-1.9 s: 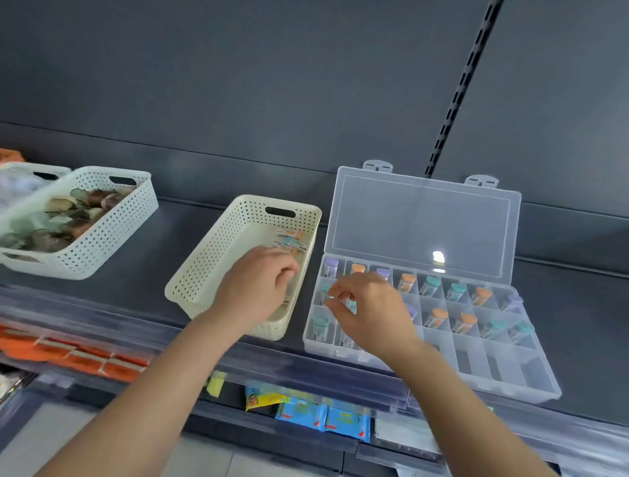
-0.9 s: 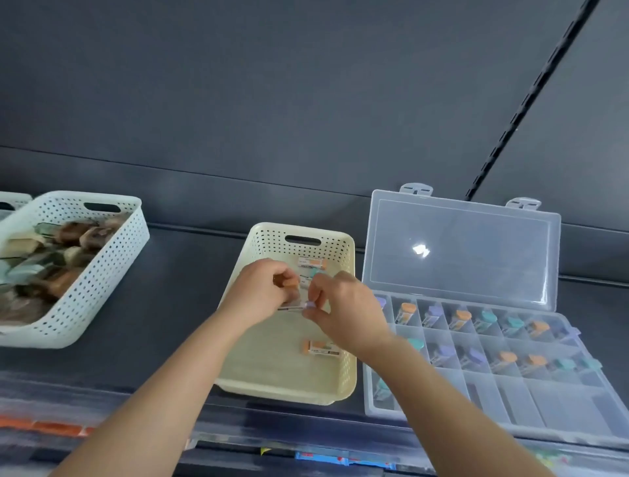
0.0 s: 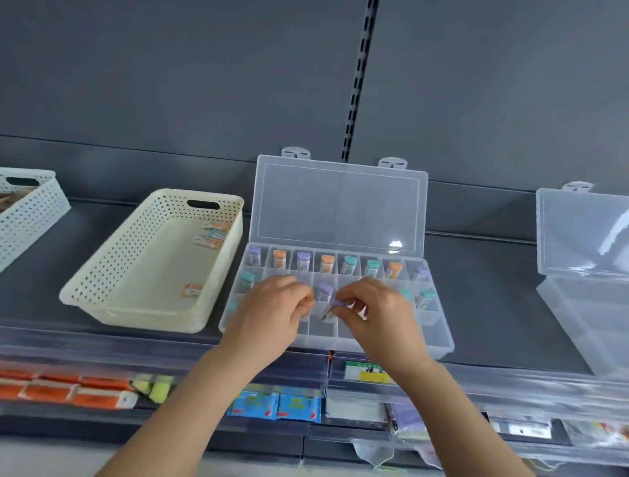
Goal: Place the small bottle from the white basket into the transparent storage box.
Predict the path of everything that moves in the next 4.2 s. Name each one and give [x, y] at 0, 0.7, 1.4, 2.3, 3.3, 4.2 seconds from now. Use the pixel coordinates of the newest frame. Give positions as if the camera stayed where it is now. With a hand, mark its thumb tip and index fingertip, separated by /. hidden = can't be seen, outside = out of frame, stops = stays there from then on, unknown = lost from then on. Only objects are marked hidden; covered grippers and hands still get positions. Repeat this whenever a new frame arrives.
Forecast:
small bottle with purple cap: [333, 309] [324, 322] stops
small bottle with orange cap: [193, 290] [193, 290] hidden [174, 259] [328, 295] [356, 328]
small bottle with teal cap: [213, 233] [213, 233] [213, 233] [205, 235] [365, 296] [379, 328]
left hand: [303, 301]/[307, 305] [301, 310]/[300, 309] [198, 263]/[206, 254] [177, 263]/[177, 252] [326, 291]/[335, 283] [362, 316]/[365, 308]
right hand: [335, 309]/[336, 302] [322, 321]/[321, 318] [240, 265]/[242, 252] [210, 232]/[213, 226] [366, 297]/[365, 284] [378, 322]/[372, 310]

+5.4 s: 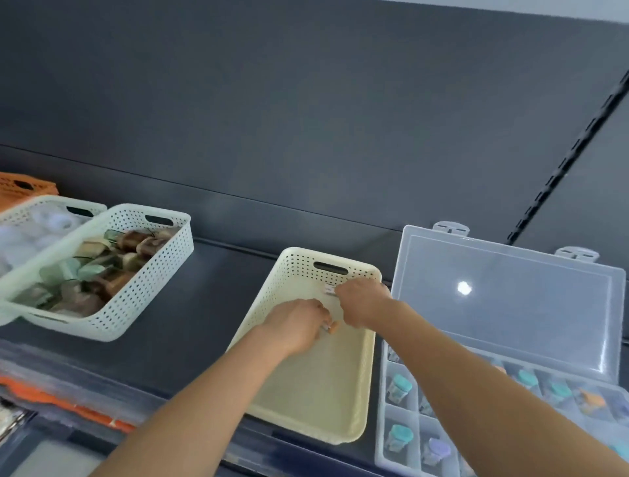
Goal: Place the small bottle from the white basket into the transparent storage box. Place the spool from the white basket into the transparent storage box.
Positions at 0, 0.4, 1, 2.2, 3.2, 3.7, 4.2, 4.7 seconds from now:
small bottle with orange cap: [328, 326] [312, 341] [368, 336] hidden outside stops
small bottle with orange cap: [332, 290] [328, 300] [412, 326] outside outside outside hidden hidden
white perforated basket of spools: [101, 270] [101, 270] [101, 270] [101, 270] [101, 270] [101, 270] [101, 270] [119, 270]
left hand: [315, 327]/[326, 324] [305, 336]/[302, 336] [372, 334]/[375, 336] outside outside/[599, 442] [298, 463]/[290, 413] [5, 433]/[23, 387] outside/[14, 288]
right hand: [353, 305]/[345, 298] [345, 299]/[339, 294] [424, 328]/[427, 318] outside outside [393, 447]/[379, 387] [110, 397]/[125, 351] [97, 287]/[118, 275]

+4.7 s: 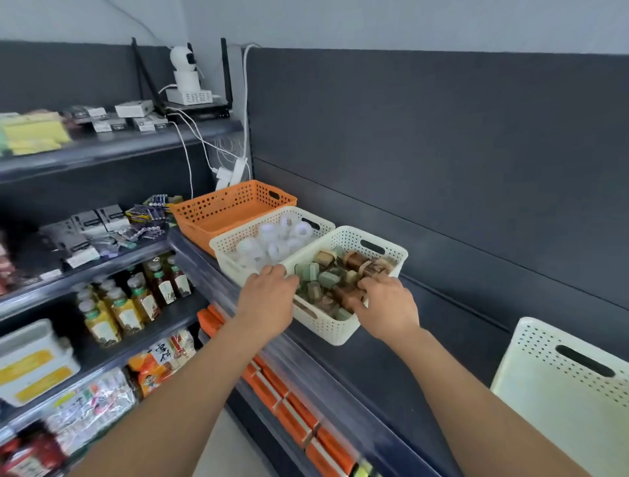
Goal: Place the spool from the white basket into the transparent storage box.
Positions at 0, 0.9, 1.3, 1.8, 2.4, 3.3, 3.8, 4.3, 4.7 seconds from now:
white perforated basket of spools: [341, 282] [354, 295] [376, 286] [473, 333] outside hidden hidden hidden hidden
left hand: [285, 294]/[295, 277] [321, 255]/[323, 254] [341, 237]/[350, 229] [424, 259]/[440, 256] outside unknown
right hand: [351, 297]/[360, 290] [398, 290]/[399, 293] [420, 287]/[420, 285] [581, 383]/[599, 366] unknown

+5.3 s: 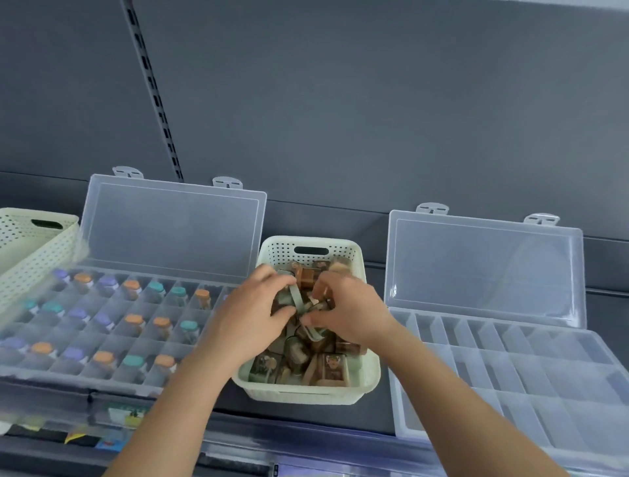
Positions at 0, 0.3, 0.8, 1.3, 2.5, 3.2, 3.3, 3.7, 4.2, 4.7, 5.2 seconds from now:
green translucent spool: [289, 297] [360, 285] [408, 317] [401, 325] stops
green translucent spool: [314, 323] [395, 293] [448, 318] [429, 327] stops
tan translucent spool: [297, 352] [297, 352] [297, 352] [297, 352] [297, 349] [314, 306] [336, 293] [440, 289] [460, 327] stops
brown translucent spool: [329, 369] [329, 369] hidden hidden [326, 363] [352, 331] [374, 310] [475, 286] [495, 329] [486, 334] [489, 336]
left hand: [299, 301]/[302, 270] [366, 280]/[367, 275] [420, 316]/[422, 288] [417, 331]/[415, 312] [298, 361]/[302, 340] [322, 311]/[315, 273] [338, 298]/[332, 261] [450, 289]/[445, 256] [468, 330]/[469, 307] [464, 332]/[460, 313] [352, 333]/[356, 328]
right hand: [299, 318]/[315, 295] [395, 285]/[394, 272] [444, 322]/[442, 299] [423, 330]/[429, 321] [327, 371]/[326, 363] [351, 324]/[351, 311] [376, 294]/[373, 291] [482, 295]/[475, 260] [492, 334]/[485, 312] [487, 324]/[484, 329] [391, 337]/[378, 319]

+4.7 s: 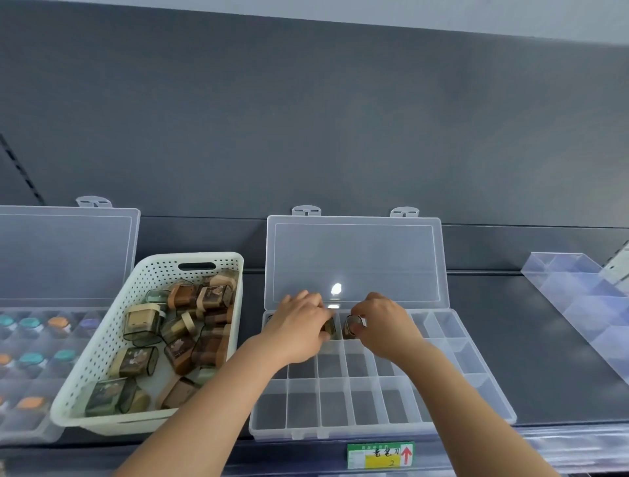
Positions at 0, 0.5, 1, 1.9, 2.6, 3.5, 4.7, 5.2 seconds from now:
green translucent spool: [108, 396] [122, 386] [135, 377] [224, 304] [390, 309] [380, 324] stops
brown translucent spool: [179, 392] [179, 392] [169, 392] [260, 320] [420, 310] [401, 324] [393, 327] [393, 327]
dark brown translucent spool: [181, 354] [181, 354] [181, 354] [181, 354] [181, 354] [181, 354] [180, 358] [200, 316]
dark brown translucent spool: [210, 347] [210, 347] [210, 347] [210, 347] [210, 347] [210, 347] [196, 352] [229, 307]
left hand: [332, 326]/[334, 309] [202, 343]/[209, 338] [121, 402]/[129, 380] [236, 314]/[243, 277] [396, 317]/[392, 283] [389, 324]/[380, 301] [185, 358]/[176, 339] [236, 338]/[223, 290]
right hand: [355, 316]/[357, 320] [232, 341]/[226, 325] [185, 377]/[140, 387] [267, 331]/[259, 294] [417, 316]/[416, 290] [397, 323]/[396, 309] [187, 363]/[205, 333] [225, 325]/[223, 293]

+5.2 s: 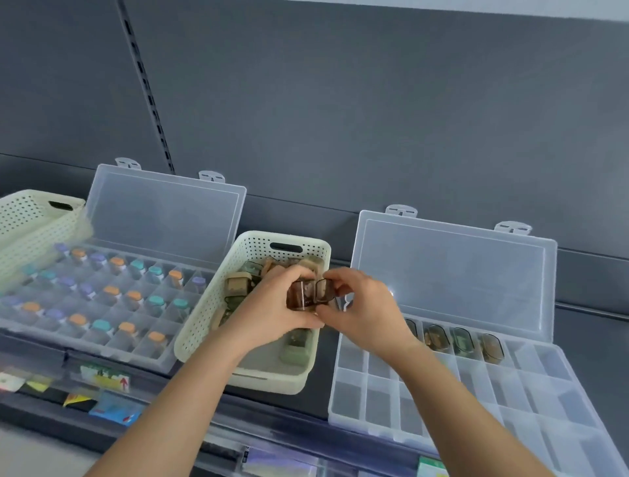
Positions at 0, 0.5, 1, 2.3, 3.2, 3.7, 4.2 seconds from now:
dark brown translucent spool: [300, 294] [475, 326] [543, 344] hidden [523, 356] stops
dark brown translucent spool: [323, 291] [501, 321] [564, 352] [552, 361] stops
tan translucent spool: [237, 324] [237, 324] [237, 324] [237, 324] [253, 313] [263, 307] [348, 339]
brown translucent spool: hidden [305, 317] [305, 317] [305, 317] [308, 300] [310, 291] [386, 344]
left hand: [327, 322]/[319, 274] [467, 321]/[475, 300] [543, 353]/[534, 330] [412, 313]/[407, 300] [220, 315]/[230, 311] [279, 320]/[280, 280] [362, 351]/[365, 311]
right hand: [319, 308]/[319, 277] [496, 334]/[498, 301] [563, 361]/[562, 338] [461, 333]/[450, 306] [283, 313]/[283, 303] [301, 303]/[295, 275] [368, 349]/[384, 324]

